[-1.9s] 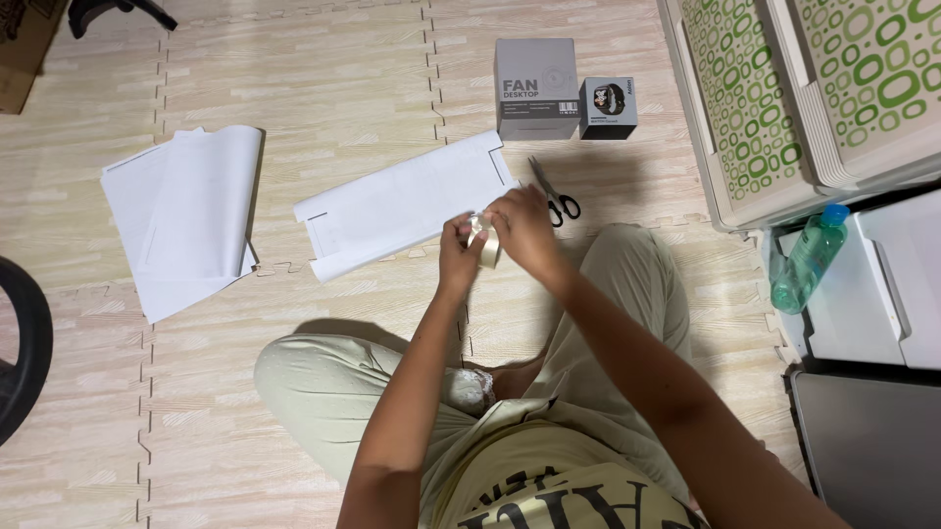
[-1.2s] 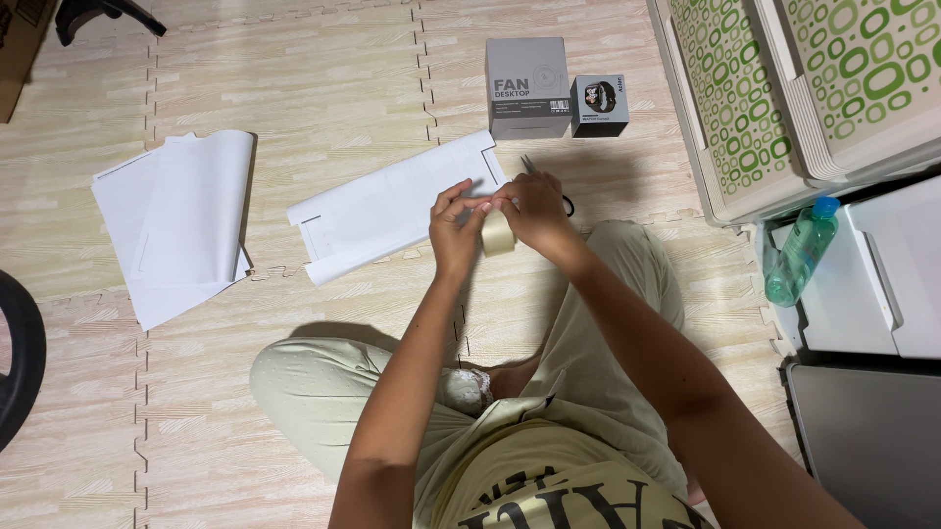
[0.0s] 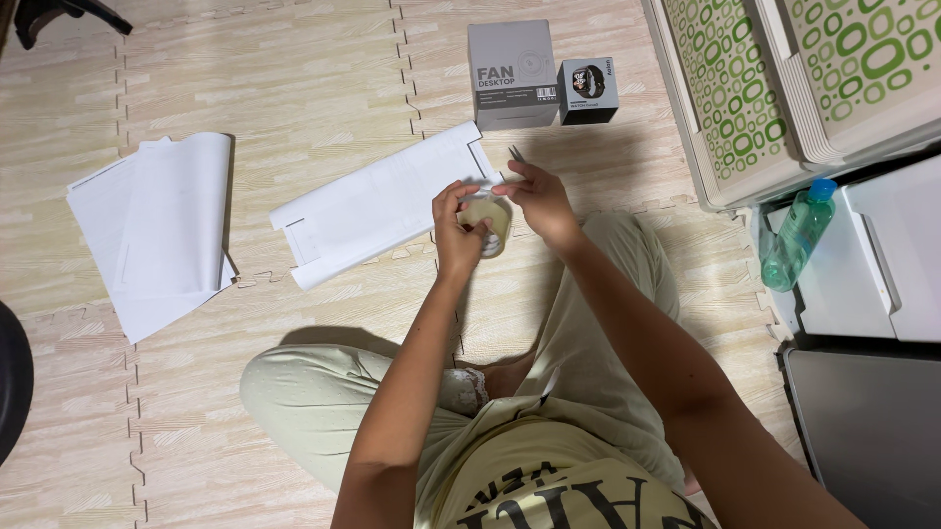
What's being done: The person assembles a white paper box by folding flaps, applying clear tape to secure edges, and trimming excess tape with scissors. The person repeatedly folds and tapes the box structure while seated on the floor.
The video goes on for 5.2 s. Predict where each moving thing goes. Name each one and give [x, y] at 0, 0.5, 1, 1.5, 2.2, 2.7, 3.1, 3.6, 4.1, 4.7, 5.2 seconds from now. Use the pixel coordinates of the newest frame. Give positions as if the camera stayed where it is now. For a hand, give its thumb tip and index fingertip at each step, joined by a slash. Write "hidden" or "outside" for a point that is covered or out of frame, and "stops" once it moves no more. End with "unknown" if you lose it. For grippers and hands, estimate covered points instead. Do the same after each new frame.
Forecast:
roll of clear tape: [487, 225] [487, 223] [488, 248] [473, 256] [467, 250] [471, 259] stops
black-handled scissors: [520, 159] [520, 159] [520, 159] [536, 174] [542, 216] [517, 226] [517, 227] [522, 225] [542, 186] [539, 181] [535, 183]
piece of clear tape: hidden hidden hidden hidden hidden hidden hidden hidden [488, 211] [524, 237] [494, 211]
left hand: [490, 224]/[479, 191] [488, 231]/[479, 190] [478, 245]/[478, 201] [465, 252]/[471, 206] [461, 247]/[462, 202] [461, 256]/[470, 209] [461, 256]/[471, 210] [461, 260]/[473, 210] [466, 269]/[488, 217] [497, 272]/[524, 237] [488, 218]/[496, 224]
right hand: [505, 189]/[510, 165] [518, 192]/[519, 166] [562, 201]/[566, 195] [545, 212]/[558, 201] [562, 239]/[569, 235] [536, 244]/[544, 231] [537, 243]/[549, 230] [542, 241]/[558, 231] [547, 207]/[570, 202] [542, 209]/[566, 194] [538, 212]/[560, 199]

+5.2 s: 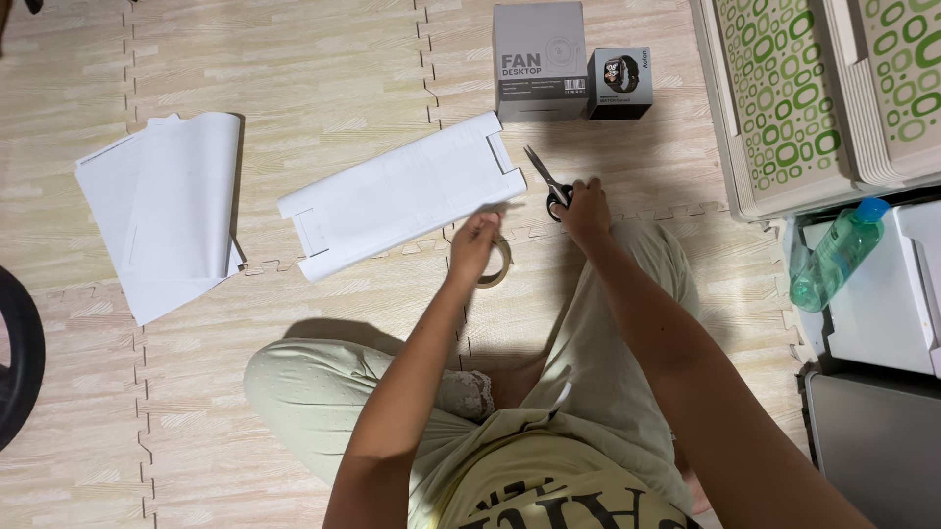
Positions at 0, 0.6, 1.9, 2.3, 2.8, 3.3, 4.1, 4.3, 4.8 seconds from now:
piece of clear tape: [504, 210] [457, 210] [383, 238] [373, 247] [372, 252] [373, 254] hidden hidden hidden
left hand: [498, 217]/[506, 223] [453, 223]/[452, 212] [356, 250]/[332, 247] [370, 255]/[355, 257] [367, 252]/[358, 254] stops
right hand: [551, 208]/[575, 195] [465, 217]/[468, 206] [387, 241]/[395, 240] [378, 246]/[386, 243] [376, 249]/[387, 245] [375, 252]/[391, 246] [372, 254]/[388, 245] [373, 255]/[397, 237] [386, 237]/[404, 237]

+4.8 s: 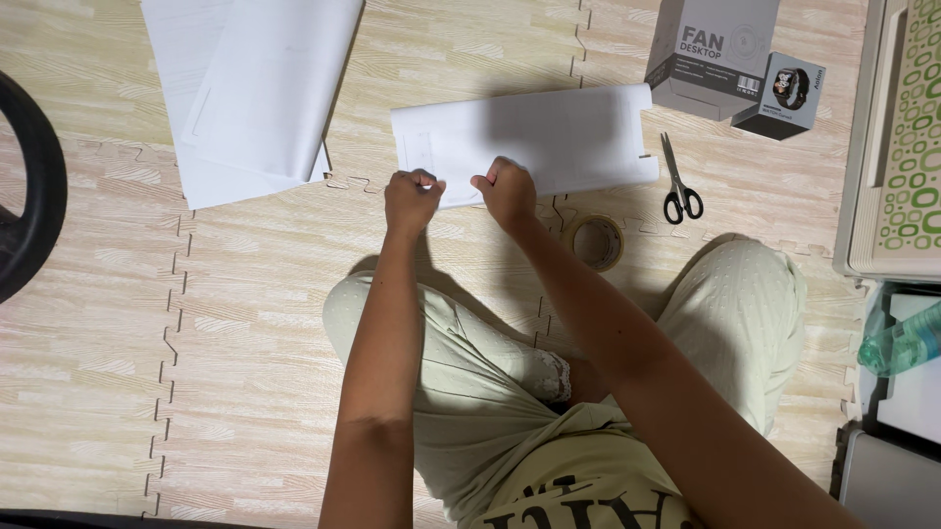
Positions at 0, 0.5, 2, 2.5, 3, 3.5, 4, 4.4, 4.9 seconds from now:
left hand: [445, 185]/[433, 187] [451, 190]/[433, 188] [456, 200]/[402, 155] [474, 206]/[419, 142] [500, 216]/[447, 182] [533, 221]/[495, 174] [568, 261]/[586, 246] [598, 265]/[598, 246] [587, 262]/[590, 246]
right hand: [471, 180]/[493, 186] [473, 196]/[490, 189] [473, 196]/[491, 186] [510, 185]/[518, 187] [585, 190]/[590, 190] [601, 197]/[605, 197] [626, 219]/[630, 218] [612, 255]/[623, 225] [626, 227]/[619, 226]

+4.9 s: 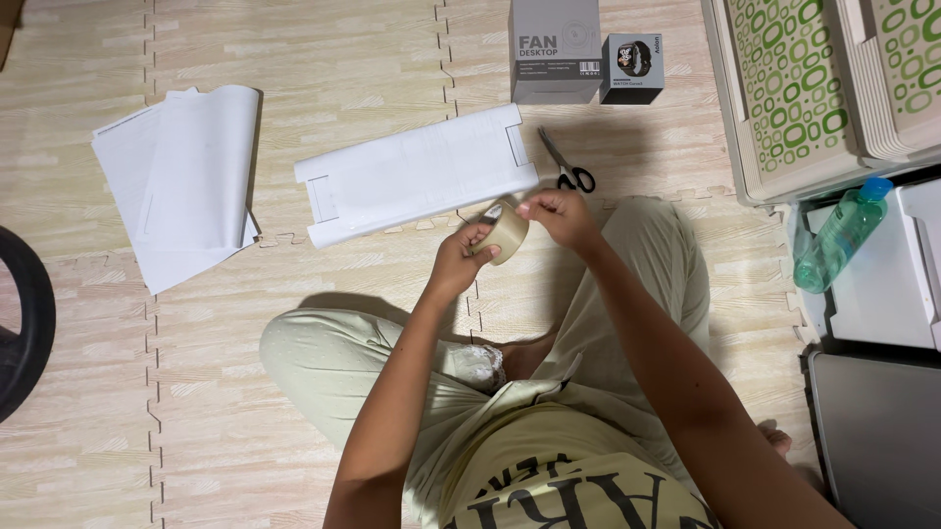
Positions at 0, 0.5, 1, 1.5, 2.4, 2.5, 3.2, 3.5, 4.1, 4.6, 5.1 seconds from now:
roll of clear tape: [500, 232] [498, 233] [501, 228] [506, 226] [507, 218] [507, 214] [492, 212] [485, 211] [490, 222] stops
black-handled scissors: [566, 166] [566, 166] [566, 166] [566, 166] [566, 166] [559, 167] [562, 165] [575, 187] [552, 201] stops
left hand: [499, 250]/[499, 235] [501, 238]/[489, 206] [506, 208]/[505, 192] [505, 202]/[503, 199] [509, 214]/[496, 192] [507, 220]/[494, 188] [485, 214]/[480, 179] [478, 214]/[478, 175] [482, 224]/[489, 182] stops
right hand: [524, 210]/[521, 211] [515, 217]/[511, 214] [515, 207]/[512, 203] [511, 204]/[512, 203] [567, 179]/[570, 175] [565, 193]/[581, 183] [558, 190]/[570, 194] [575, 214]/[579, 213] [561, 238]/[566, 219] stops

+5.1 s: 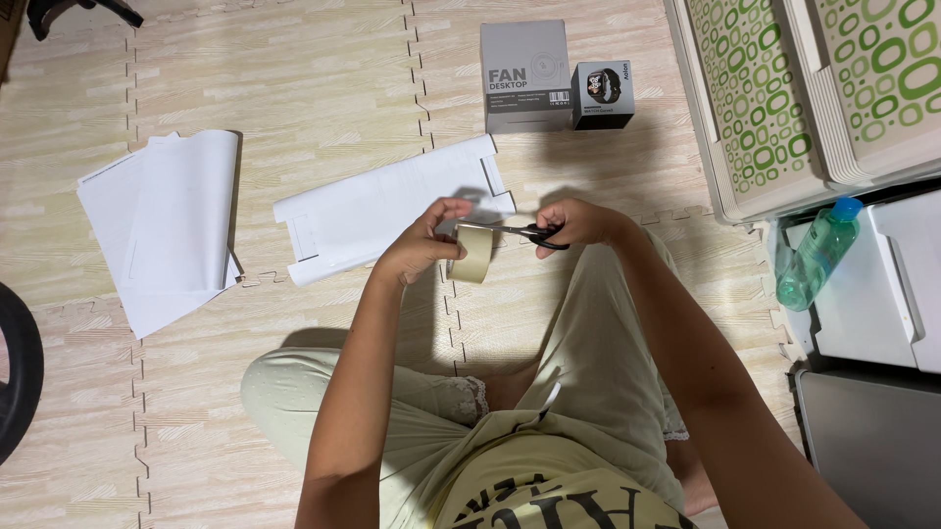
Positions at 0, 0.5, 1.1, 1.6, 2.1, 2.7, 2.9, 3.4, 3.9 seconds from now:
black-handled scissors: [525, 231] [553, 184] [544, 189] [534, 186] stops
piece of clear tape: [479, 207] [491, 216] [511, 237] [482, 210] [472, 214] [474, 213] [482, 205] [496, 195] [473, 216]
left hand: [463, 256]/[470, 209] [473, 279]/[483, 221] [486, 284]/[500, 242] [468, 218]/[474, 219] [463, 222]/[465, 215] [465, 223]/[467, 213] [470, 223]/[473, 204] [456, 213]/[454, 208] [471, 223]/[456, 215]
right hand: [539, 257]/[546, 244] [546, 213]/[570, 211] [542, 218]/[568, 200] [530, 206]/[539, 202] [477, 213]/[479, 209] [488, 216]/[483, 205] [491, 203]/[489, 198] [505, 198]/[503, 195] [484, 217]/[484, 212]

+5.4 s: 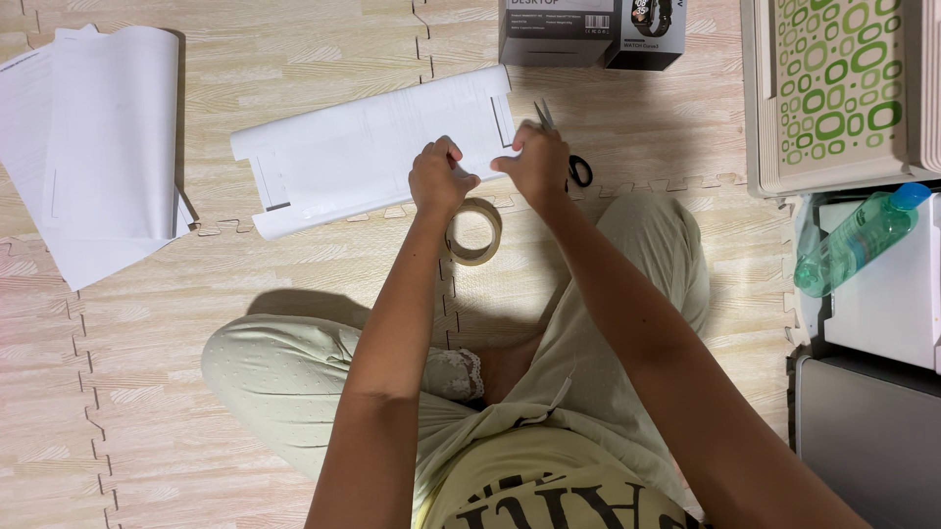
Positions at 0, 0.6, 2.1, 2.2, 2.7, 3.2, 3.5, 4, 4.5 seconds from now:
white paper-wrapped box: [376, 151] [376, 151] [376, 151] [376, 151] [376, 151] [372, 157] [365, 160] [350, 149] [352, 98]
left hand: [477, 183]/[456, 163] [482, 174]/[456, 163] [472, 175]/[454, 165] [474, 179]/[456, 164] [478, 180]/[458, 167] [431, 212]/[427, 229] [421, 188]/[423, 199] [403, 181]/[395, 177] [320, 129]/[341, 130]
right hand: [493, 165]/[516, 152] [496, 173]/[526, 157] [513, 150]/[535, 144] [510, 146]/[533, 141] [502, 162]/[520, 147] [486, 153]/[498, 141] [474, 153]/[487, 140] [482, 161]/[490, 150] [578, 163]/[592, 146]

